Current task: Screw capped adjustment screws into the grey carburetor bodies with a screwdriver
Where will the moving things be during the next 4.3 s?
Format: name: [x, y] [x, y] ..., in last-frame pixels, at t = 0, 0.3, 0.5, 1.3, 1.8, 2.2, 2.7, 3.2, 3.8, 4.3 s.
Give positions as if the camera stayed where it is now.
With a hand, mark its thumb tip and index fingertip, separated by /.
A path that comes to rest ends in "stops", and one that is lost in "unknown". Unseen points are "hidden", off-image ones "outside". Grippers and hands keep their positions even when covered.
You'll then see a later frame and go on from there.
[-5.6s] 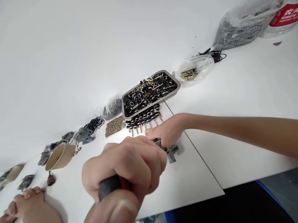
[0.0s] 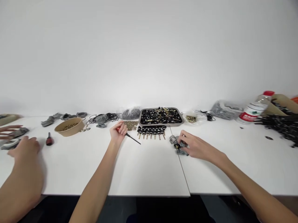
red and black screwdriver: [127, 134] [128, 135] [129, 134] [132, 134] [134, 135] [136, 136] [138, 134] [163, 143] stops
grey carburetor body: [179, 145] [211, 137] [233, 136] [251, 133] [252, 133] [252, 133] [252, 133] hidden hidden hidden
black-capped brass screw: hidden hidden hidden hidden hidden [175, 115] [176, 115] [173, 110] [152, 130] hidden
left hand: [123, 124]/[123, 122] [124, 124]/[124, 122] [123, 124]/[123, 122] [126, 124]/[126, 122] [130, 124]/[130, 122] [132, 125]/[132, 123] [133, 125]/[133, 123] [156, 144]/[157, 141] [153, 133]/[151, 128] [148, 126]/[147, 125]
right hand: [184, 146]/[181, 145] [214, 138]/[211, 136] [234, 137]/[233, 134] [249, 129]/[239, 119] [192, 111]/[186, 108] [177, 116]/[175, 114] [176, 115]/[176, 114] [172, 110]/[172, 109] [154, 132]/[153, 130] [176, 111]/[172, 114]

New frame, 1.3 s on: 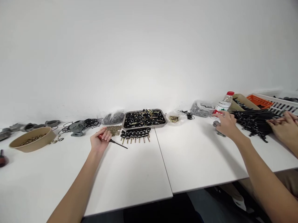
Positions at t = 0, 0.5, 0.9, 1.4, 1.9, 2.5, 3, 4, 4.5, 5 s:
red and black screwdriver: [112, 141] [115, 142] [118, 143] [120, 141] [146, 147] stops
black-capped brass screw: hidden hidden [159, 117] [159, 117] [154, 112] [134, 135] hidden hidden hidden hidden
black-capped brass screw: hidden hidden hidden hidden hidden hidden [158, 116] [146, 125] [137, 130] [140, 130]
left hand: [106, 131]/[105, 129] [110, 131]/[110, 129] [113, 131]/[112, 130] [114, 131]/[114, 129] [140, 149]/[140, 146] [136, 138]/[134, 132] [130, 131]/[130, 129] [135, 139]/[134, 133] [137, 143]/[137, 133] [138, 141]/[136, 135]
right hand: [219, 124]/[211, 117] [173, 112]/[167, 110] [160, 118]/[159, 116] [159, 117]/[159, 116] [153, 112]/[153, 111] [136, 136]/[135, 135] [158, 113]/[155, 116] [148, 126]/[148, 128] [142, 134]/[141, 137] [139, 131]/[139, 134]

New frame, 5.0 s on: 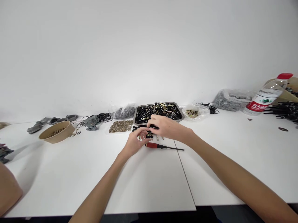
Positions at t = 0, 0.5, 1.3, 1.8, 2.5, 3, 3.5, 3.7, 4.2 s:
black-capped brass screw: [153, 127] [187, 126] [187, 125] [184, 123] [179, 125] [168, 131] [167, 130] [168, 133] [164, 129]
left hand: [151, 138]/[149, 132] [157, 133]/[153, 132] [168, 130]/[166, 131] [167, 131]/[164, 131] [165, 126]/[163, 124] [165, 137]/[161, 132] [153, 128]/[150, 124] stops
right hand: [153, 127]/[152, 131] [182, 125]/[184, 131] [183, 125]/[188, 130] [184, 125]/[180, 123] [177, 130]/[176, 126] [169, 131]/[171, 129] [166, 132]/[166, 130] [168, 130]/[168, 129] [163, 130]/[160, 131]

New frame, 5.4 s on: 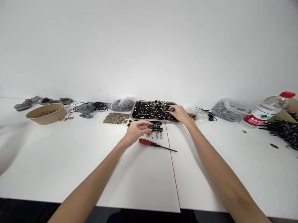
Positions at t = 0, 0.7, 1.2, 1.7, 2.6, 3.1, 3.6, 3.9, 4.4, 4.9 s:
black-capped brass screw: [169, 111] [157, 115] [149, 123] [157, 124] [164, 128] [164, 128] [164, 129] [166, 129] [164, 131] hidden
left hand: [153, 129]/[152, 125] [154, 129]/[152, 126] [150, 123]/[150, 123] [147, 119]/[149, 121] [150, 123]/[150, 124] [151, 123]/[150, 124] [151, 123]/[150, 124] [149, 122]/[149, 123] stops
right hand: [170, 112]/[168, 111] [158, 112]/[157, 113] [148, 125]/[148, 124] [158, 120]/[158, 120] [167, 126]/[162, 125] [165, 126]/[161, 126] [165, 125]/[162, 125] [168, 128]/[167, 128] [166, 132]/[164, 133] [177, 104]/[175, 102]

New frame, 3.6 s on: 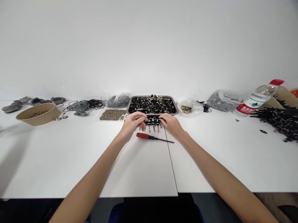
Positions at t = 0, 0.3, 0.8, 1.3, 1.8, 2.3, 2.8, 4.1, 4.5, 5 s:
black-capped brass screw: hidden hidden hidden hidden hidden [167, 100] [166, 101] [158, 96] [140, 110] [139, 111]
left hand: [147, 117]/[146, 118] [145, 116]/[145, 117] [144, 116]/[144, 117] [145, 117]/[145, 118] [144, 117]/[144, 118] [144, 117]/[144, 118] [144, 116]/[143, 117] [144, 116]/[142, 114] [143, 115]/[138, 108] [141, 117]/[141, 113]
right hand: [162, 118]/[158, 119] [164, 121]/[163, 122] [162, 125]/[161, 126] [173, 97]/[170, 95] [161, 100]/[161, 98] [166, 101]/[165, 100] [166, 102]/[164, 99] [157, 97]/[159, 100] [136, 106]/[142, 109] [137, 109]/[143, 112]

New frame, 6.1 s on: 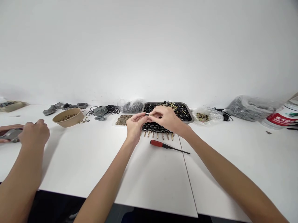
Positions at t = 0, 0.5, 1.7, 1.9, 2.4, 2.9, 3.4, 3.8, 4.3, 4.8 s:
black-capped brass screw: [148, 115] [149, 116] [178, 132] [178, 132] [178, 132] [178, 133] [178, 135] stops
left hand: [149, 116]/[145, 113] [149, 117]/[146, 112] [156, 122]/[155, 122] [156, 122]/[155, 122] [155, 122]/[155, 122] [154, 121]/[154, 121] stops
right hand: [149, 117]/[150, 119] [150, 115]/[151, 114] [177, 131]/[176, 131] [177, 131]/[176, 131] [177, 131]/[176, 131] [177, 131]/[176, 130] [179, 128]/[178, 126] [179, 129]/[176, 125] [177, 131]/[175, 129] [185, 117]/[181, 117]

